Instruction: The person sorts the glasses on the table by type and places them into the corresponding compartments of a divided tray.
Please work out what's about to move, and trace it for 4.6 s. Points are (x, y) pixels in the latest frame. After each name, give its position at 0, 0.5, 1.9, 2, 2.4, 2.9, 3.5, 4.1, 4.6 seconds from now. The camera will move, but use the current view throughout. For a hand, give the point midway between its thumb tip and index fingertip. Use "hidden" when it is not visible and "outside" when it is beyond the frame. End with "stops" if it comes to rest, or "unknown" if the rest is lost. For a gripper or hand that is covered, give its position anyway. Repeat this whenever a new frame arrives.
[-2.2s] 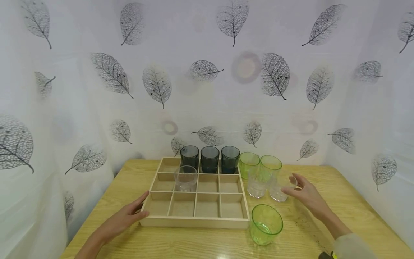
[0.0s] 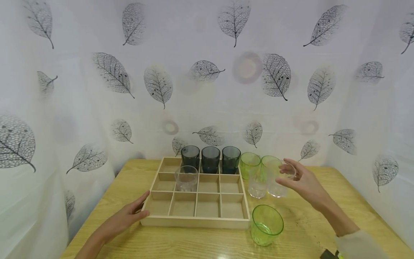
clear glass: (279, 181) (260, 177) (212, 173) (211, 174) (210, 176) stops
right hand: (281, 168) (259, 164) (213, 165) (211, 166) (210, 169) (212, 173) (232, 175) (263, 180) (279, 185)

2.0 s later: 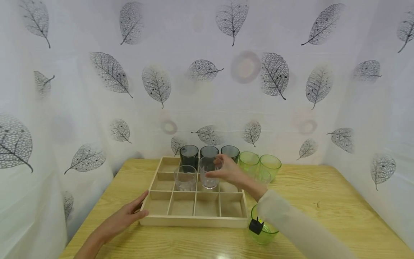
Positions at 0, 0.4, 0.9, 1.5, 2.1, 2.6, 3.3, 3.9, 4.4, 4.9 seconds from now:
right hand: (210, 165) (208, 169) (210, 173) (231, 174) (261, 179) (278, 184) (273, 182) (265, 178) stops

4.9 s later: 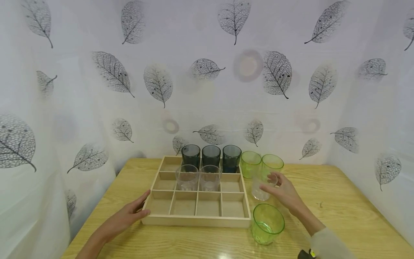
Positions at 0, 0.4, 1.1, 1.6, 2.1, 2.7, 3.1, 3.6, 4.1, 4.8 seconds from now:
clear glass: (263, 185) (273, 186) (262, 180) (242, 174) (235, 174) (235, 177) (232, 180) stops
right hand: (266, 178) (275, 179) (265, 172) (245, 166) (236, 169) (237, 174) (244, 174) (259, 188) (275, 202) (272, 217)

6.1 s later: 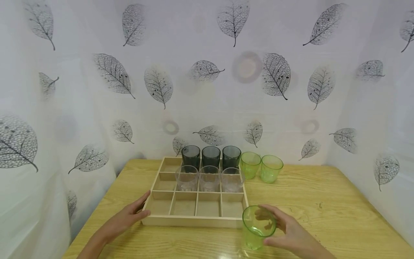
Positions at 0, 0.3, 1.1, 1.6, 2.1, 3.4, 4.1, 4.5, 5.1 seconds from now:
green glass: (258, 227) (250, 224) (224, 215) (205, 202) (190, 197) (183, 200) stops
right hand: (260, 221) (252, 219) (225, 207) (206, 197) (191, 189) (195, 195) (234, 197) (254, 194) (274, 187)

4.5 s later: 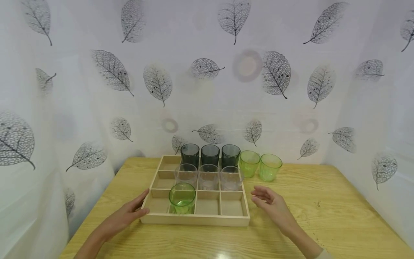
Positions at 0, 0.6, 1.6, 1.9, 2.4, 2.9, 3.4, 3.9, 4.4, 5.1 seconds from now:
green glass: (270, 167) (270, 167) (270, 167) (270, 168) (270, 168) (274, 174) (273, 185) (262, 195) (244, 196) (213, 193)
right hand: (253, 192) (273, 186) (275, 166) (274, 164) (272, 162) (277, 169) (274, 178) (262, 187) (243, 189) (213, 186)

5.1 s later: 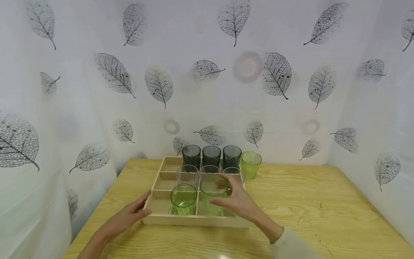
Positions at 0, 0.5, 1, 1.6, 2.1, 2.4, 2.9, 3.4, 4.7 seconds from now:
right hand: (214, 187) (211, 194) (217, 196) (247, 192) (263, 188) (267, 181) (263, 172) (257, 165) (257, 162)

